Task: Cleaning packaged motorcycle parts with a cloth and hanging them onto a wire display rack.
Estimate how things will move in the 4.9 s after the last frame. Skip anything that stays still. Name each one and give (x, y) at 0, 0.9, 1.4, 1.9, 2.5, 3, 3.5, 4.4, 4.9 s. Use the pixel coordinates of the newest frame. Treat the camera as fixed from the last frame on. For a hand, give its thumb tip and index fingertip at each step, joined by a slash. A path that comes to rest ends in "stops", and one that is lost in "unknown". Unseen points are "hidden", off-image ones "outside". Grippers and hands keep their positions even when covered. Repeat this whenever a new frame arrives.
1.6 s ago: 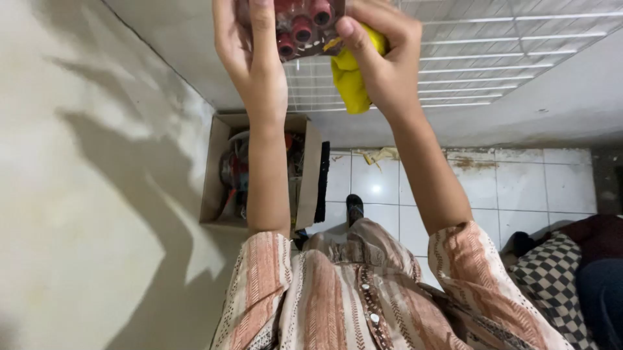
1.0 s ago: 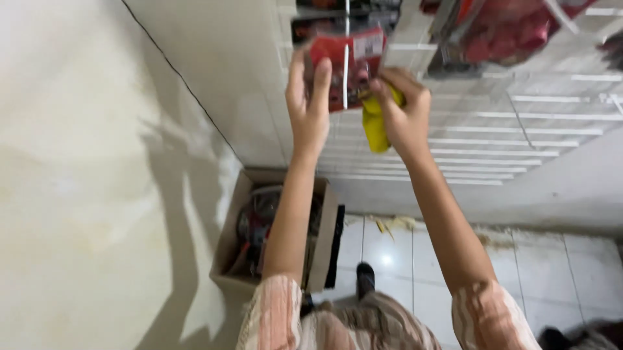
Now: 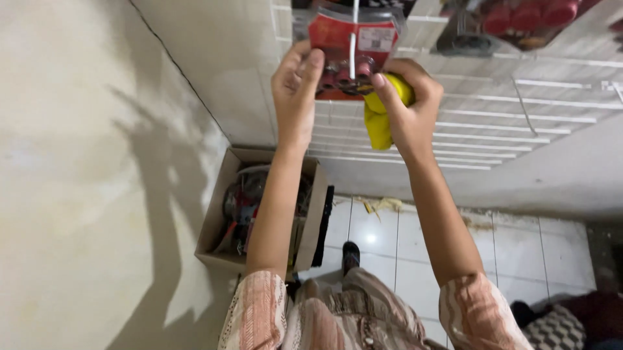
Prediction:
yellow and black cloth: (384, 112) (391, 129) (400, 122) (398, 124) (406, 127) (409, 123) (400, 120) (369, 68) (373, 67)
red blister pack of rollers: (350, 52) (355, 84) (368, 67) (352, 67) (383, 63) (388, 67) (381, 59) (349, 38) (343, 40)
black and orange oil seal pack: (339, 44) (320, 74) (316, 80) (315, 82) (340, 82) (342, 83) (355, 90) (324, 55) (311, 40)
left hand: (321, 62)/(327, 44) (333, 89)/(326, 75) (321, 94)/(295, 44) (299, 79)/(284, 48) (330, 87)/(313, 64) (271, 69)/(280, 35) (372, 50)/(378, 46) (335, 49)/(347, 55) (342, 70)/(345, 68)
right hand: (374, 81)/(379, 73) (374, 111)/(381, 85) (400, 88)/(395, 69) (376, 122)/(381, 69) (391, 102)/(400, 105) (396, 98)/(411, 98) (382, 95)/(401, 94) (363, 26)/(381, 24) (357, 44)/(393, 16)

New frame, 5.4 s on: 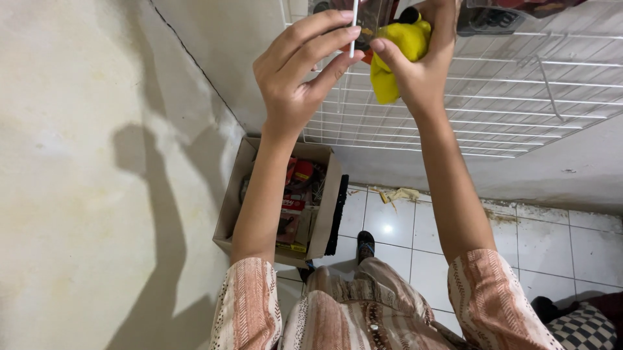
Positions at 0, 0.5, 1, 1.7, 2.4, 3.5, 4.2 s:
yellow and black cloth: (395, 56) (399, 66) (406, 85) (371, 130) (301, 205) (306, 230) (319, 230)
black and orange oil seal pack: (336, 10) (352, 29) stops
left hand: (362, 47)/(356, 34) (362, 52)/(355, 42) (361, 56)/(355, 49) (312, 76)/(317, 68) (298, 214)/(298, 213) (261, 224)/(257, 222) (300, 223)/(299, 217)
right hand: (373, 42)/outside (376, 40)/(414, 13) (416, 58)/(428, 45) (385, 84)/(363, 94) (299, 194)/(312, 184) (308, 234)/(305, 233) (315, 226)/(314, 222)

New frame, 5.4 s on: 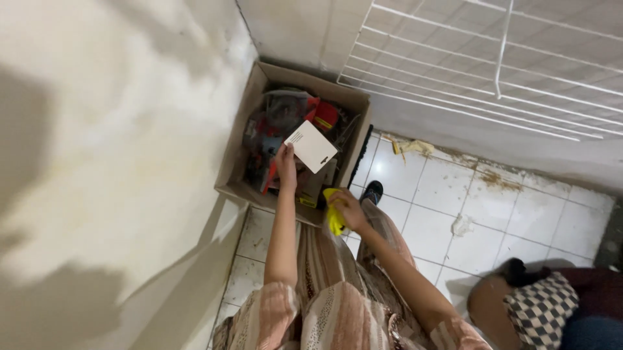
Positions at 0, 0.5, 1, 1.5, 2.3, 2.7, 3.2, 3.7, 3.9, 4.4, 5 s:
yellow and black cloth: (334, 210) (409, 201) (543, 240) (447, 243) (467, 262) (444, 251) (441, 249) (452, 234) (396, 277) (396, 298) (420, 279)
white-backed parts pack: (311, 147) (361, 154) (417, 225) (449, 242) (427, 241) (422, 240) (421, 230) (427, 249) (420, 230) (413, 229) (409, 233)
left hand: (293, 143)/(293, 140) (315, 165)/(322, 155) (418, 208)/(433, 186) (436, 196)/(478, 164) (410, 200)/(447, 173) (401, 202)/(445, 165) (400, 193)/(437, 159) (412, 202)/(450, 172) (389, 200)/(434, 153) (367, 204)/(415, 155) (376, 205)/(415, 156)
right hand: (338, 201)/(330, 198) (402, 172)/(395, 171) (506, 240)/(563, 195) (450, 247)/(450, 234) (459, 266)/(465, 238) (441, 256)/(442, 235) (433, 257)/(434, 230) (438, 246)/(444, 217) (392, 282)/(389, 262) (395, 302)/(390, 284) (413, 287)/(417, 262)

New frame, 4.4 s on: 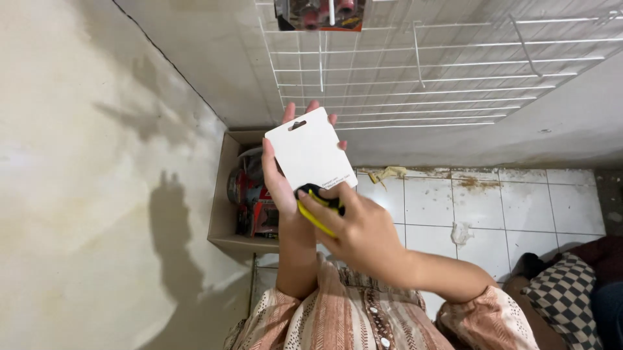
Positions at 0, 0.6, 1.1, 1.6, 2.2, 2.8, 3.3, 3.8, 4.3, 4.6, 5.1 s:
yellow and black cloth: (315, 208) (322, 184) (319, 168) (321, 153) (331, 148) (393, 105) (381, 91) (423, 171) (569, 71) (528, 53) (391, 138)
red blister pack of rollers: (323, 10) (323, 10) (323, 10) (323, 10) (323, 10) (323, 10) (332, 35) (379, 136) (509, 18) (466, 1) outside
white-backed parts pack: (311, 154) (312, 159) (324, 157) (317, 161) (304, 160) (302, 146) (303, 135) (300, 158) (318, 160) (315, 158) (360, 152)
left hand: (264, 136)/(291, 102) (271, 136)/(296, 105) (283, 135)/(306, 102) (281, 140)/(302, 105) (265, 144)/(285, 107) (265, 130)/(285, 84) (267, 120)/(296, 65) (263, 148)/(294, 116) (276, 147)/(311, 117) (274, 139)/(307, 110) (323, 121)/(359, 94)
right hand: (318, 214)/(304, 195) (322, 193)/(313, 169) (314, 177)/(309, 154) (319, 164)/(310, 135) (324, 159)/(313, 130) (364, 86)/(398, 37) (372, 48)/(374, 46) (410, 145)/(416, 138) (621, 13)/outside outside (382, 130)/(393, 117)

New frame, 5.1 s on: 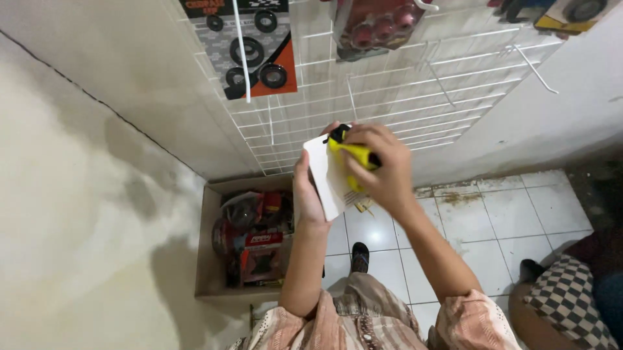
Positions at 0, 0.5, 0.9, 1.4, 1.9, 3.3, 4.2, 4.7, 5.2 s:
yellow and black cloth: (353, 158) (336, 198) (330, 220) (351, 215) (343, 209) (378, 180) (370, 192) (360, 192) (356, 178)
white-backed parts pack: (333, 175) (337, 187) (326, 188) (337, 188) (340, 184) (349, 168) (347, 166) (372, 165) (359, 169)
left hand: (293, 152)/(322, 123) (303, 167)/(334, 139) (291, 172)/(319, 142) (298, 176)/(323, 142) (302, 172)/(327, 139) (315, 150)/(342, 118) (314, 145)/(343, 116) (331, 139)/(366, 128) (324, 153)/(350, 127)
right hand: (344, 152)/(351, 140) (336, 199)/(324, 188) (330, 223)/(317, 209) (345, 214)/(332, 205) (338, 200)/(324, 192) (369, 172)/(358, 155) (365, 184)/(354, 170) (352, 184)/(343, 168) (346, 179)/(340, 149)

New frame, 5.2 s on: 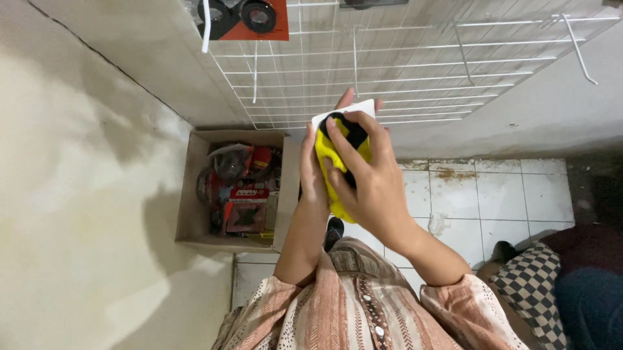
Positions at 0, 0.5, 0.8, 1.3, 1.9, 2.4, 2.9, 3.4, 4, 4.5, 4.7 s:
yellow and black cloth: (339, 158) (334, 162) (325, 176) (333, 203) (372, 147) (350, 157) (330, 175) (330, 152) (344, 146) (332, 170) (342, 167)
white-backed parts pack: (345, 146) (337, 145) (329, 141) (324, 139) (332, 144) (320, 145) (323, 142) (333, 149) (323, 143) (322, 140) (320, 137)
left hand: (307, 123)/(340, 96) (293, 113)/(331, 87) (286, 116)/(323, 88) (269, 124)/(293, 86) (291, 117)/(328, 84) (277, 120)/(315, 88) (274, 115)/(320, 87) (304, 116)/(335, 102) (285, 121)/(318, 89) (278, 122)/(314, 86) (273, 120)/(309, 82)
right hand: (327, 159)/(324, 124) (327, 159)/(319, 134) (314, 178)/(308, 161) (326, 200)/(323, 191) (359, 137)/(357, 123) (337, 148)/(335, 134) (320, 168)/(314, 156) (317, 135)/(311, 118) (330, 131)/(326, 117) (323, 160)/(319, 146) (329, 164)/(325, 152)

